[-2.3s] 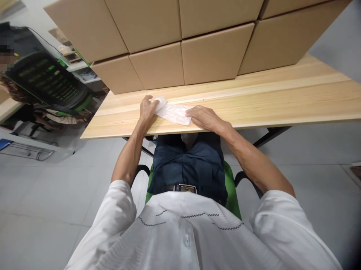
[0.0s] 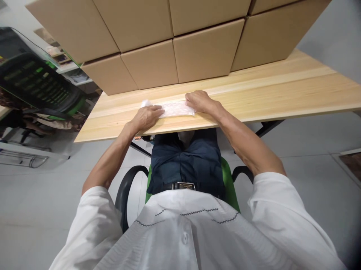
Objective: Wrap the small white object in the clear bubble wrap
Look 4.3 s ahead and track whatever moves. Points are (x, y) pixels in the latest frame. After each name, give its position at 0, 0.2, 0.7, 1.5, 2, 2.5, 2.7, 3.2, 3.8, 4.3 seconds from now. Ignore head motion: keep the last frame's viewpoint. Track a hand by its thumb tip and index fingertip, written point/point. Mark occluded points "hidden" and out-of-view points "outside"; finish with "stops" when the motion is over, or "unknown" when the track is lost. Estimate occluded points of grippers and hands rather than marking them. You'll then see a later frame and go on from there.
left hand: (157, 116)/(164, 115) (162, 114)/(167, 112) (166, 115)/(169, 111) (168, 115)/(170, 109) (168, 116)/(170, 113) (148, 101)/(141, 96) (151, 105)/(145, 98) (149, 108)/(145, 95) (149, 107)/(145, 98) (145, 108)/(145, 101)
right hand: (189, 102)/(189, 104) (189, 102)/(189, 104) (177, 101)/(179, 100) (176, 118)/(181, 105) (168, 117)/(170, 107) (168, 119)/(167, 110) stops

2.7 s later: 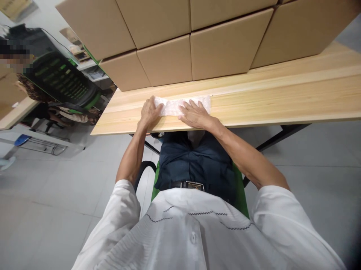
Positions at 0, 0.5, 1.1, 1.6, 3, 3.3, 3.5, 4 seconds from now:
clear bubble wrap sheet: (178, 106) (178, 106) (178, 105) (179, 105) (177, 105) (177, 105) (178, 105) (185, 101)
small white object: hidden hidden hidden hidden (158, 104) (159, 103) (160, 102) (173, 98)

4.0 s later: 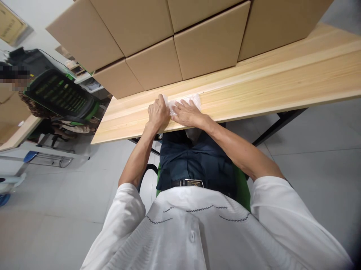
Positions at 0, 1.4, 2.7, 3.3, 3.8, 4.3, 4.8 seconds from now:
clear bubble wrap sheet: (178, 102) (176, 102) (178, 99) (179, 97) (181, 99) (185, 99) (188, 99)
small white object: (166, 100) (168, 106) hidden (175, 96) (180, 96) hidden hidden
left hand: (166, 107)/(163, 97) (173, 113)/(170, 103) unknown
right hand: (172, 116)/(172, 107) (172, 117)/(171, 107) (172, 118)/(175, 101) (173, 117)/(177, 103) (179, 117)/(183, 101) (178, 117)/(180, 101) (184, 118)/(181, 101)

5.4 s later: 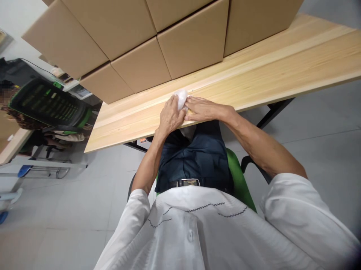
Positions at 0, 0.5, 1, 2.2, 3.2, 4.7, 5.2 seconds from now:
clear bubble wrap sheet: (181, 100) (183, 101) (182, 104) (186, 103) (180, 104) (178, 105) (176, 107)
left hand: (187, 109)/(179, 96) (187, 111)/(180, 98) (185, 111)/(184, 96) (186, 107)/(188, 97) (149, 97)/(154, 104) (173, 106)/(171, 103) (171, 102)/(169, 103)
right hand: (184, 119)/(179, 105) (192, 115)/(185, 103) (180, 113)/(176, 94) (189, 117)/(185, 99) (192, 101)/(188, 94) (175, 100)/(171, 93) (174, 104)/(172, 102)

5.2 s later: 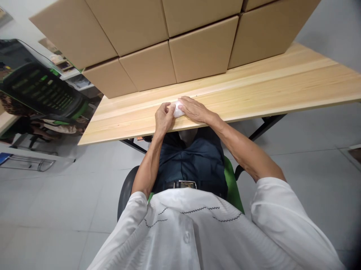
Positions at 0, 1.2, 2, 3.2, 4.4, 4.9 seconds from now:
left hand: (174, 104)/(172, 105) (171, 116)/(177, 104) (179, 110)/(174, 108) (171, 116)/(172, 115) stops
right hand: (177, 106)/(175, 104) (175, 111)/(174, 104) (174, 115)/(173, 104) (176, 117)/(175, 101) stops

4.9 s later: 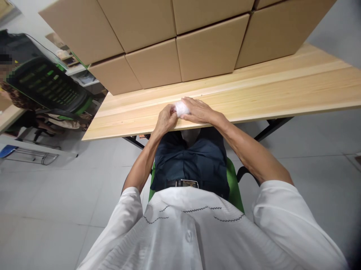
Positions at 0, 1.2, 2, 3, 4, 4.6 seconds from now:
clear bubble wrap sheet: (181, 108) (181, 109) (179, 109) (189, 104) stops
left hand: (174, 115)/(175, 111) (175, 113)/(173, 111) (173, 107)/(170, 103) (189, 104)/(183, 97) (193, 109)/(186, 99) (192, 110)/(187, 102)

